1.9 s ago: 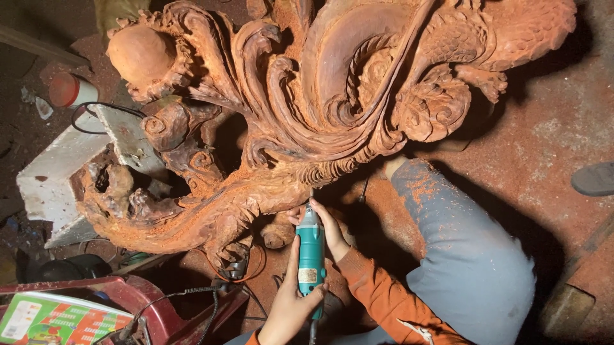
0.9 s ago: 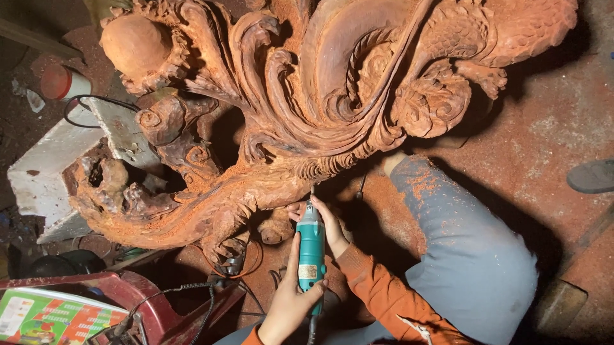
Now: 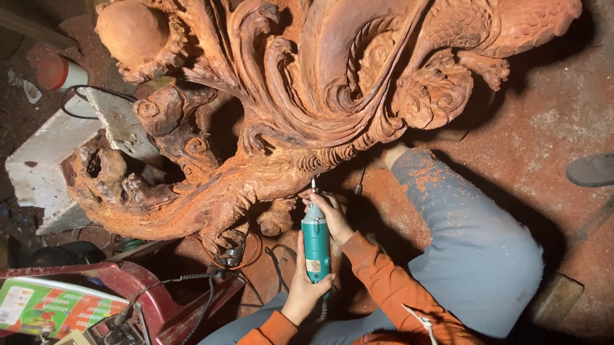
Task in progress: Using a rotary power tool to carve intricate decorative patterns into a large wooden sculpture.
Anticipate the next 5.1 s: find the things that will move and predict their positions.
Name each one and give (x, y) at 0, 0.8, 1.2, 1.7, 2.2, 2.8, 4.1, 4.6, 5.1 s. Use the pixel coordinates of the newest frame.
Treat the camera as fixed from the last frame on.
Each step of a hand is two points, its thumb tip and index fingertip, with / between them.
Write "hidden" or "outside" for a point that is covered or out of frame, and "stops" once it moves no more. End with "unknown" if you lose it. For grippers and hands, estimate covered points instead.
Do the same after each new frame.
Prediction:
teal rotary carving tool: (317, 244) (313, 243) (313, 245) (317, 244) (320, 243) (318, 244) (303, 251) stops
left hand: (330, 280)/(299, 233) (327, 280)/(295, 233) (330, 280)/(296, 235) (334, 280)/(299, 235) (340, 280)/(301, 235) (337, 281)/(300, 236) (319, 283)/(287, 232) (318, 279)/(288, 227) (319, 278)/(290, 228)
right hand: (314, 196)/(303, 195) (311, 197)/(302, 197) (311, 197)/(299, 199) (313, 195)/(301, 194) (314, 193)/(304, 196) (314, 195)/(303, 197) (307, 194)/(284, 199) stops

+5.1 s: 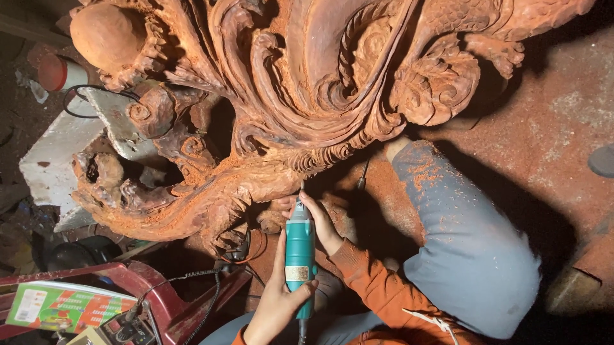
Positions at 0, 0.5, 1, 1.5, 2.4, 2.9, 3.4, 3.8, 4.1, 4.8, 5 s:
left hand: (312, 285)/(283, 232) (314, 282)/(284, 230) (316, 282)/(286, 230) (321, 282)/(286, 230) (322, 280)/(285, 228) (324, 284)/(286, 231) (326, 284)/(290, 231) (328, 282)/(291, 230) (326, 282)/(290, 230) (322, 287)/(290, 232) (323, 287)/(291, 233)
right hand: (304, 194)/(284, 201) (307, 195)/(290, 200) (305, 194)/(296, 206) (304, 194)/(296, 206) (303, 194)/(296, 205) (304, 194)/(292, 202) (303, 194)/(288, 204) (305, 195)/(287, 202) (307, 195)/(286, 200) (310, 196)/(301, 210) (309, 196)/(301, 210)

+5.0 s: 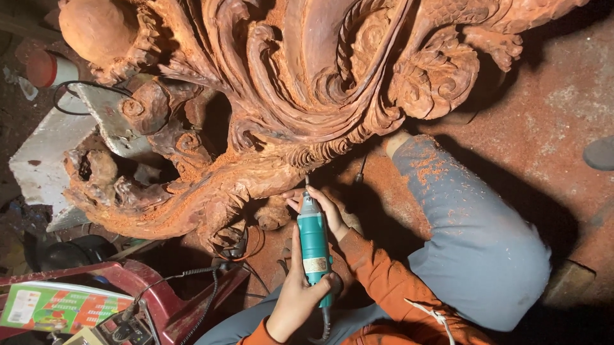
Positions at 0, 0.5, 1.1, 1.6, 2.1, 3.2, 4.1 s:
teal rotary carving tool: (314, 246) (314, 245) (309, 249) (293, 241) (281, 239) (276, 231) (283, 232)
left hand: (327, 280)/(294, 227) (328, 279)/(293, 225) (323, 284)/(289, 230) (305, 276)/(275, 220) (288, 281)/(267, 215) (285, 265)/(267, 202) (292, 264)/(272, 203)
right hand: (312, 189)/(303, 204) (312, 189)/(303, 202) (306, 191)/(291, 196) (299, 180)/(280, 201) (294, 178)/(271, 201) (296, 172)/(268, 184) (300, 178)/(271, 186)

